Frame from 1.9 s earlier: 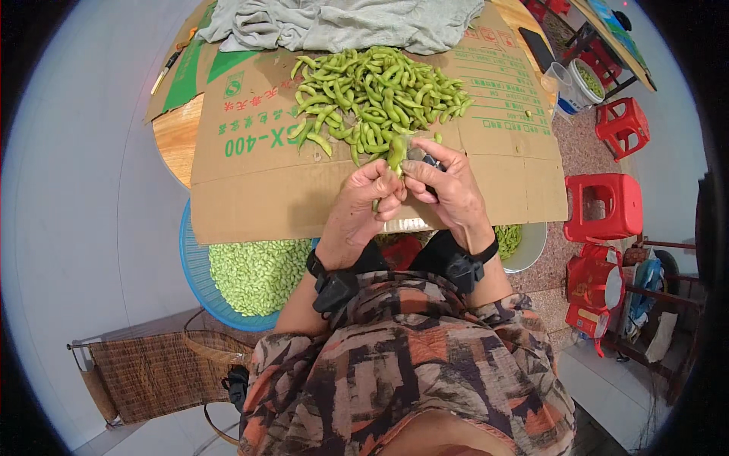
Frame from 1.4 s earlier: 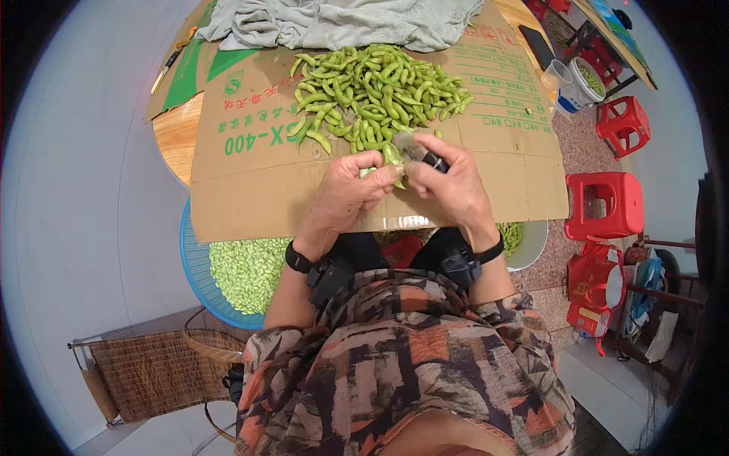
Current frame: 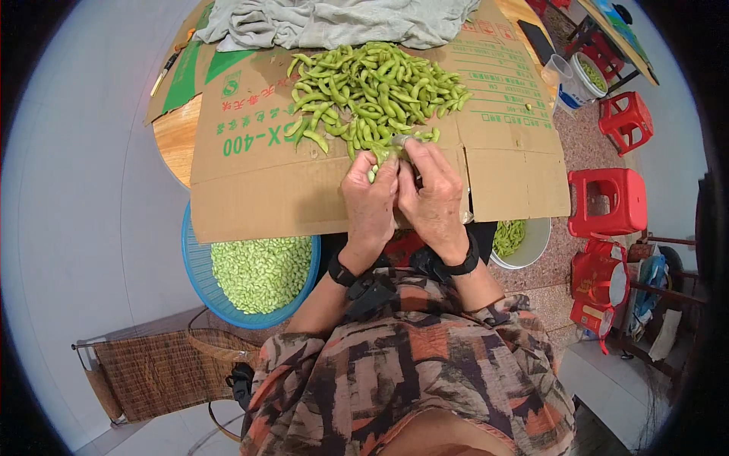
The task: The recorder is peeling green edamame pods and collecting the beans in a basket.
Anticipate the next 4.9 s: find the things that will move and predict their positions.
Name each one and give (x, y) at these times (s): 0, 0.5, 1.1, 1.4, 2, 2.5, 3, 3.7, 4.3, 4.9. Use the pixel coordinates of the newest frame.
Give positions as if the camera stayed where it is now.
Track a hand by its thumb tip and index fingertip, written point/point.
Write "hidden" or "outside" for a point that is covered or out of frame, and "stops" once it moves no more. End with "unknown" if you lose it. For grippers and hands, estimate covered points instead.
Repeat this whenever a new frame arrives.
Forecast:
small black-handled blade tool: (409, 154) (458, 206) (426, 173) (414, 167) (417, 172) (427, 184) (400, 166) (413, 171) (444, 168) (439, 193)
green edamame pod: (384, 156) (426, 253) hidden hidden hidden hidden hidden hidden hidden hidden
green edamame pod: (317, 140) (317, 140) (364, 149) (389, 154) (393, 163) (396, 171) (390, 160) (393, 158) (415, 158) hidden
left hand: (390, 155)/(390, 157) (300, 256)/(304, 259) (328, 145)/(333, 135) (377, 168)/(378, 170) (380, 177)/(378, 176) (399, 178)/(394, 179) (390, 166)/(402, 165) (389, 165)/(402, 159) (389, 172)/(406, 169) (370, 143)/(367, 138)
right hand: (409, 163)/(407, 141) (449, 213)/(435, 197) (414, 179)/(406, 163) (399, 168)/(383, 163) (405, 174)/(393, 182) (413, 186)/(405, 190) (403, 182)/(399, 158) (409, 171)/(408, 151) (431, 170)/(422, 161) (435, 198)/(419, 186)

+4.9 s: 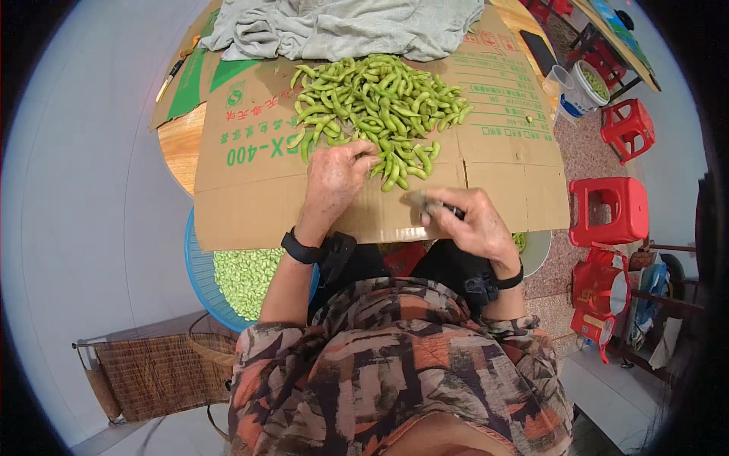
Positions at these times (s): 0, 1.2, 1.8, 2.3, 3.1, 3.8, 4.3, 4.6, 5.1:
small black-handled blade tool: (440, 206) (433, 169) (437, 178) (432, 171) (427, 163) (427, 164) (428, 168) stops
left hand: (374, 155)/(370, 150) (400, 177)/(399, 177) (406, 174)/(405, 188) (407, 177)/(403, 182) (396, 166)/(402, 180) (406, 178)/(400, 185) (402, 173)/(406, 185) (414, 194)/(405, 195) (401, 180)/(403, 188)
right hand: (436, 212)/(420, 199) (425, 176)/(413, 176) (425, 178)/(414, 173) (420, 174)/(408, 164) (415, 172)/(404, 158) (414, 174)/(406, 156) (417, 174)/(413, 154) (419, 183)/(408, 166) (416, 180)/(411, 162)

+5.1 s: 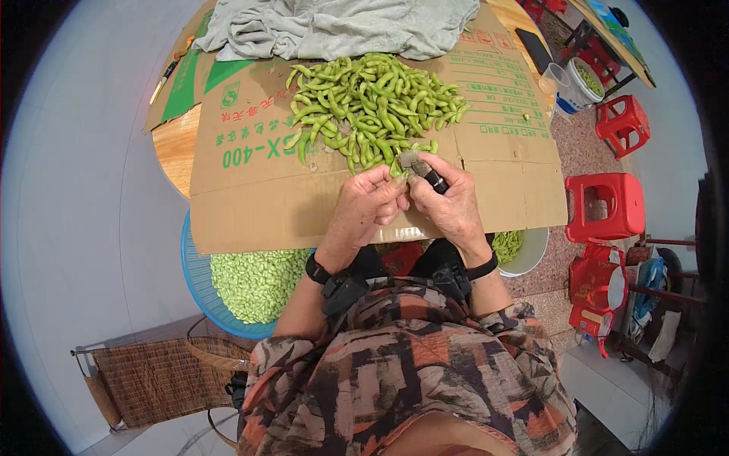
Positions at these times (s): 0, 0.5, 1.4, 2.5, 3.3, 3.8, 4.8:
small black-handled blade tool: (426, 172) (423, 173) (443, 179) (439, 183) (435, 184) (440, 185) (440, 177)
green edamame pod: (398, 170) (398, 169) (415, 192) (413, 182) (414, 185) (417, 176) (417, 174)
left hand: (398, 179)/(400, 187) (397, 179)/(403, 182) (410, 193)/(415, 208) (405, 189)/(405, 184) (406, 194)/(411, 194) (411, 185)/(410, 186) (404, 183)/(406, 186)
right hand: (414, 179)/(407, 162) (414, 180)/(413, 157) (433, 189)/(429, 149) (432, 186)/(418, 183) (432, 184)/(418, 182) (433, 187)/(423, 194) (429, 183)/(415, 176)

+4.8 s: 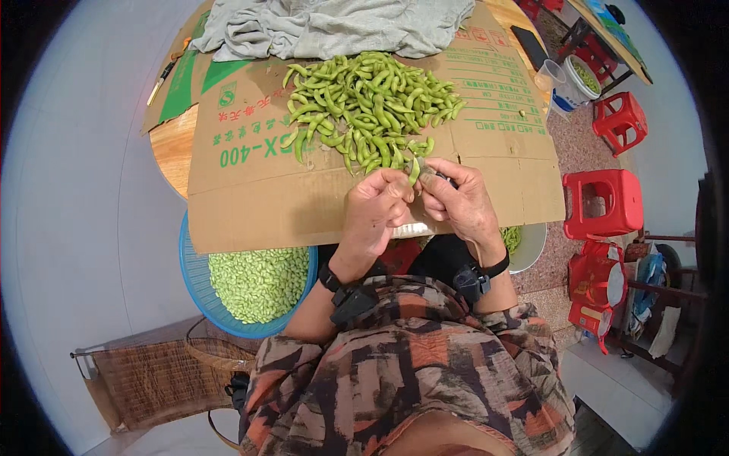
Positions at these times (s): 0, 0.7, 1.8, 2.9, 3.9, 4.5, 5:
small black-handled blade tool: (436, 173) (436, 181) (442, 173) (458, 173) (430, 180) (429, 189) (423, 181)
green edamame pod: (413, 171) (409, 173) (414, 183) hidden (483, 179) stops
green edamame pod: hidden hidden hidden (383, 183) (407, 184) (406, 177) (405, 169)
left hand: (400, 180)/(402, 183) (398, 178)/(403, 188) (408, 179)/(416, 193) (377, 189)/(373, 182) (395, 189)/(397, 188) (400, 184)/(399, 186) (398, 166)/(404, 182)
right hand: (425, 179)/(411, 173) (424, 181)/(411, 177) (425, 175)/(420, 158) (457, 172)/(453, 156) (422, 181)/(408, 180) (420, 189)/(414, 176) (417, 179)/(413, 166)

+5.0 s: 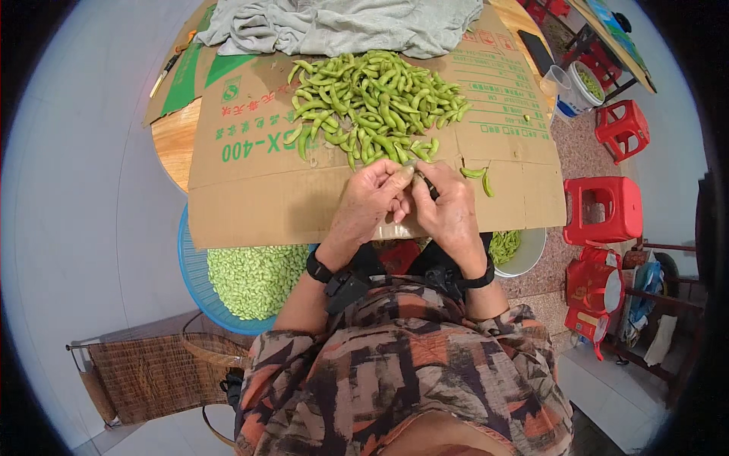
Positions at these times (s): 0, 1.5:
small black-handled blade tool: (426, 182) (463, 168)
green edamame pod: (409, 170) (434, 167)
left hand: (402, 167)/(407, 182) (382, 170)/(396, 167)
right hand: (421, 180)/(417, 166) (454, 172)/(447, 158)

